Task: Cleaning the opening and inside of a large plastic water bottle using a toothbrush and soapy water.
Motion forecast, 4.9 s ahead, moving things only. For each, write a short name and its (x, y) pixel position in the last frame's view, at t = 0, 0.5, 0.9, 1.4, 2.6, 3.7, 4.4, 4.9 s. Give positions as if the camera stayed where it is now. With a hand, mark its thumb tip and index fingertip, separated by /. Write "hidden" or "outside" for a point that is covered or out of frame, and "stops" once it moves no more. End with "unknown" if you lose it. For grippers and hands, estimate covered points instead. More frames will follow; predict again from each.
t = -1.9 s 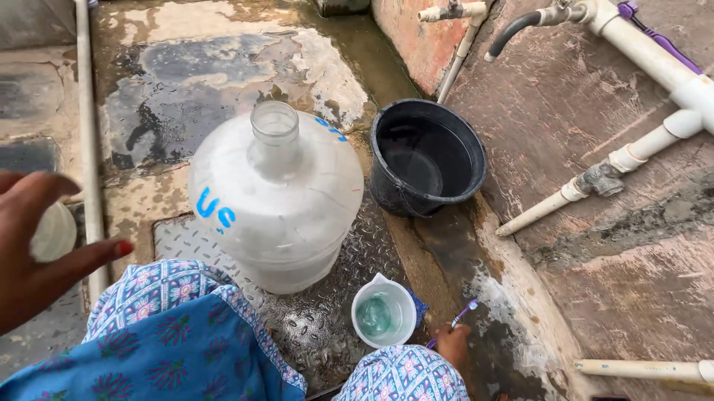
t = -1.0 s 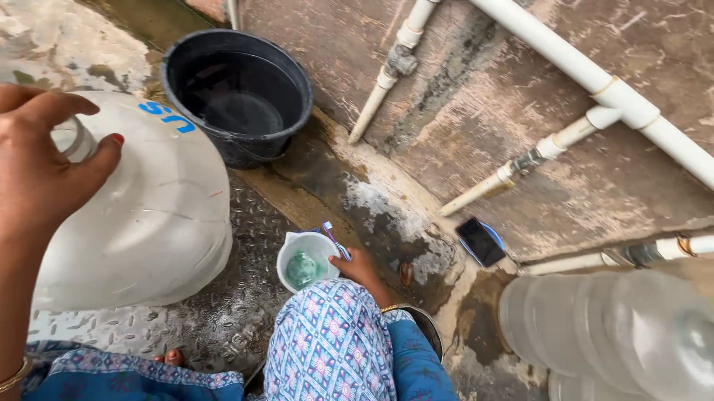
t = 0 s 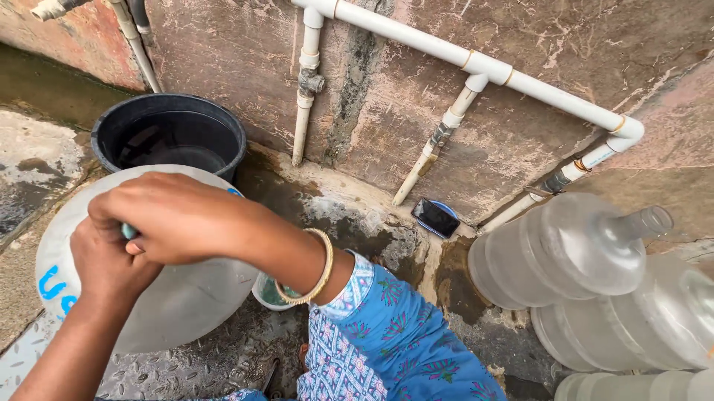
large clear water bottle with blue US lettering: (151, 258) (174, 244) (158, 235) (170, 232) (187, 222) (177, 232) stops
purple and light blue toothbrush: (129, 231) (155, 194) hidden hidden hidden (221, 214) hidden hidden
left hand: (166, 219)/(147, 201) (188, 195)/(162, 175) (151, 271)/(145, 265) (189, 301)/(190, 291) (233, 218)/(232, 201) (239, 225)/(226, 213) (242, 222)/(231, 202) (228, 236)/(210, 210)
right hand: (131, 239)/(123, 218) (135, 208)/(139, 197) (129, 223)/(131, 209) (157, 197)/(156, 218) (199, 182)/(206, 228) (194, 203)/(192, 235) (217, 204)/(217, 236) (200, 202)/(197, 229)

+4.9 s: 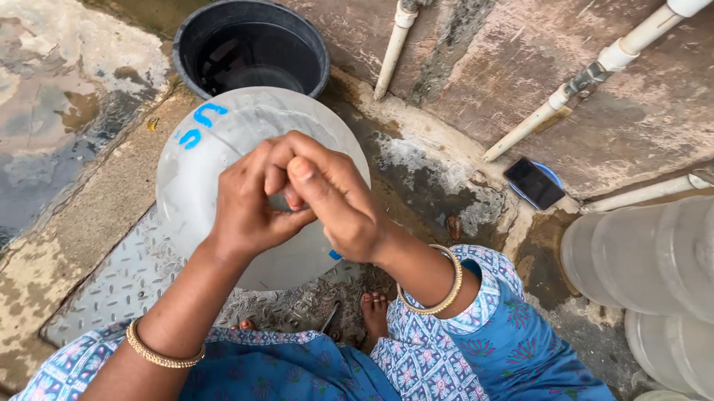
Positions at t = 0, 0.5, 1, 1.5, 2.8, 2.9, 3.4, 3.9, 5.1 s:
large clear water bottle with blue US lettering: (263, 189) (235, 196) (232, 197) (235, 199) (252, 200) (245, 205) (234, 207) (222, 210) (229, 209)
purple and light blue toothbrush: hidden (275, 216) (303, 235) (287, 215) (296, 197) (304, 203) (296, 219) (286, 239) hidden
left hand: (316, 195)/(298, 162) (314, 210)/(298, 171) (322, 225)/(314, 183) (326, 219)/(309, 192) (316, 224)/(295, 189) (308, 240)/(294, 194) (290, 264)/(299, 209) (289, 255)/(279, 201) (296, 231)/(285, 202)
right hand: (300, 165)/(287, 193) (262, 229)/(266, 203) (306, 228)/(314, 228) (297, 187)/(311, 206) (278, 184)/(283, 187) (278, 175)/(284, 189) (270, 305)/(276, 291) (281, 301)/(292, 293) (260, 251)/(272, 246)

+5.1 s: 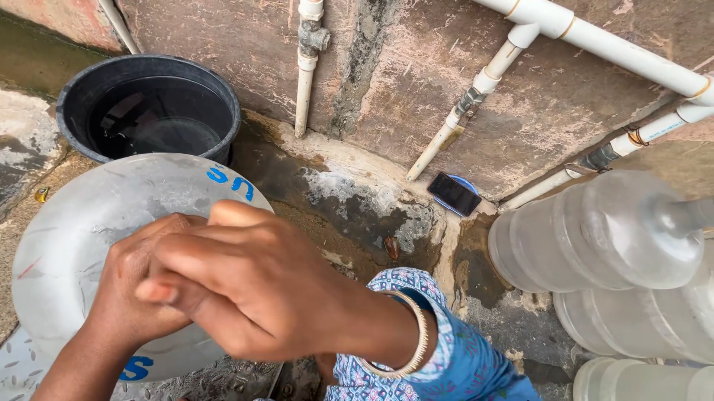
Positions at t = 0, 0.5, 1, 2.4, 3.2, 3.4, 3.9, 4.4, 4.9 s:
large clear water bottle with blue US lettering: (145, 265) (156, 263) (154, 262) (144, 260) (162, 253) (160, 256) (164, 254) (150, 275) (148, 265)
purple and light blue toothbrush: hidden hidden hidden (167, 266) (175, 260) (200, 303) (189, 230) (163, 267) (165, 267)
left hand: (224, 274)/(208, 246) (224, 288)/(209, 249) (217, 285)/(205, 250) (219, 280)/(200, 228) (227, 271)/(205, 223) (231, 283)/(213, 225) (232, 263)/(191, 204) (226, 281)/(211, 216) (214, 281)/(201, 245)
right hand: (158, 307)/(177, 298) (147, 276)/(151, 272) (149, 283)/(149, 271) (164, 287)/(158, 281) (180, 274)/(192, 274) (164, 321)/(188, 318) (178, 239)/(198, 257) (150, 282)/(180, 285) (166, 284)/(175, 292)

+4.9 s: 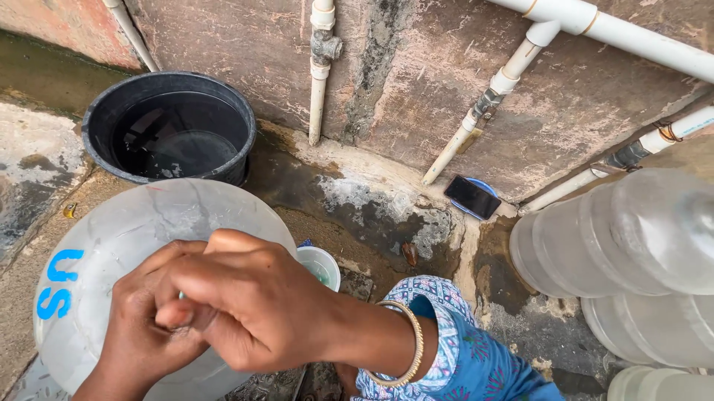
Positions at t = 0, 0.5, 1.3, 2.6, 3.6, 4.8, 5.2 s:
large clear water bottle with blue US lettering: (165, 290) (164, 296) (175, 298) (187, 292) (173, 293) stops
purple and light blue toothbrush: (182, 296) (230, 337) (190, 266) (156, 334) (216, 280) (215, 296) (213, 276)
left hand: (229, 304)/(216, 268) (237, 308)/(224, 256) (239, 314)/(219, 221) (261, 298)/(253, 282) (251, 289)/(242, 260) (254, 302)/(229, 284) (254, 299)/(240, 263)
right hand: (184, 314)/(192, 322) (213, 350)/(221, 357) (179, 285)/(189, 285) (145, 368)/(161, 344) (201, 271)/(208, 283) (205, 274)/(223, 286) (184, 298)/(209, 289)

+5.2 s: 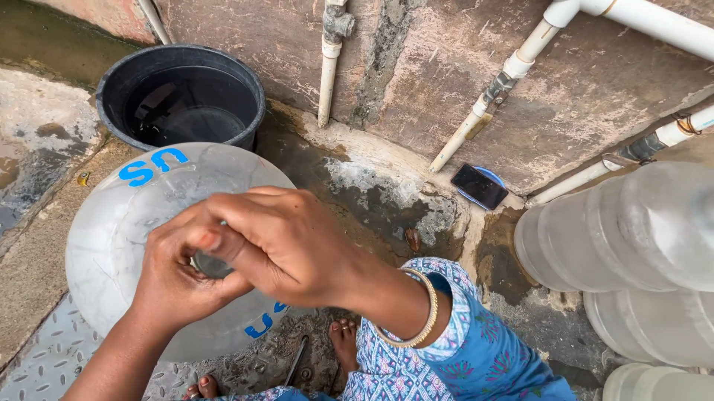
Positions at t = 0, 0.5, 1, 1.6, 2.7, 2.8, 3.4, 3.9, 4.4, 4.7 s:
large clear water bottle with blue US lettering: (184, 251) (179, 252) (177, 266) (179, 259) (171, 261) (175, 261) (193, 259) (176, 257) stops
purple and light blue toothbrush: (221, 227) (217, 250) (213, 270) (236, 249) (216, 272) (182, 278) (231, 238) (203, 230) (197, 247) (193, 261)
left hand: (259, 265)/(247, 229) (259, 267)/(238, 225) (236, 295)/(237, 232) (261, 277)/(245, 229) (241, 262)/(233, 220) (246, 260)/(233, 223) (247, 270)/(227, 198) (248, 254)/(232, 213) (240, 254)/(229, 240) (232, 250)/(228, 233)
right hand: (192, 241)/(217, 242) (188, 251)/(201, 251) (191, 245)/(189, 250) (190, 269)/(204, 275) (229, 246)/(234, 263) (181, 245)/(203, 251) (207, 199)/(218, 225) (181, 236)/(200, 234) (186, 241)/(202, 253) (193, 241)/(192, 244)

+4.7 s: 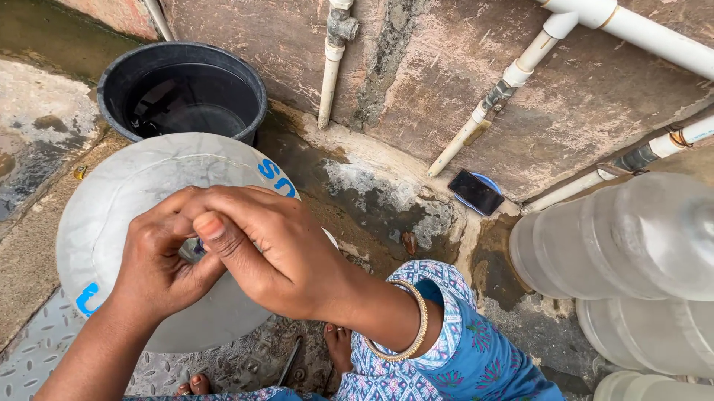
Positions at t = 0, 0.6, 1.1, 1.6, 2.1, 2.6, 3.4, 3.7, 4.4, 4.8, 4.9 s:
large clear water bottle with blue US lettering: (181, 242) (173, 244) (175, 246) (173, 244) (182, 248) (197, 242) (191, 250) (197, 245) (186, 245) (172, 248) (172, 251)
purple and light blue toothbrush: (201, 243) (214, 262) (212, 241) (211, 224) (215, 231) (218, 237) hidden hidden hidden hidden hidden
left hand: (235, 240)/(232, 223) (248, 257)/(237, 215) (242, 239)/(244, 228) (236, 238)/(236, 227) (269, 277)/(253, 223) (277, 250)/(245, 205) (270, 262)/(256, 217) (278, 261)/(261, 227) (267, 265)/(254, 232) (264, 270)/(249, 230) (261, 268)/(247, 229)
right hand: (202, 222)/(199, 228) (190, 267)/(208, 271) (209, 234)/(204, 226) (203, 231)/(194, 217) (206, 278)/(228, 280) (207, 231)/(220, 236) (218, 286)/(230, 283) (210, 262)/(233, 268) (209, 233)/(236, 253) (211, 229)/(238, 251) (202, 237)/(230, 254)

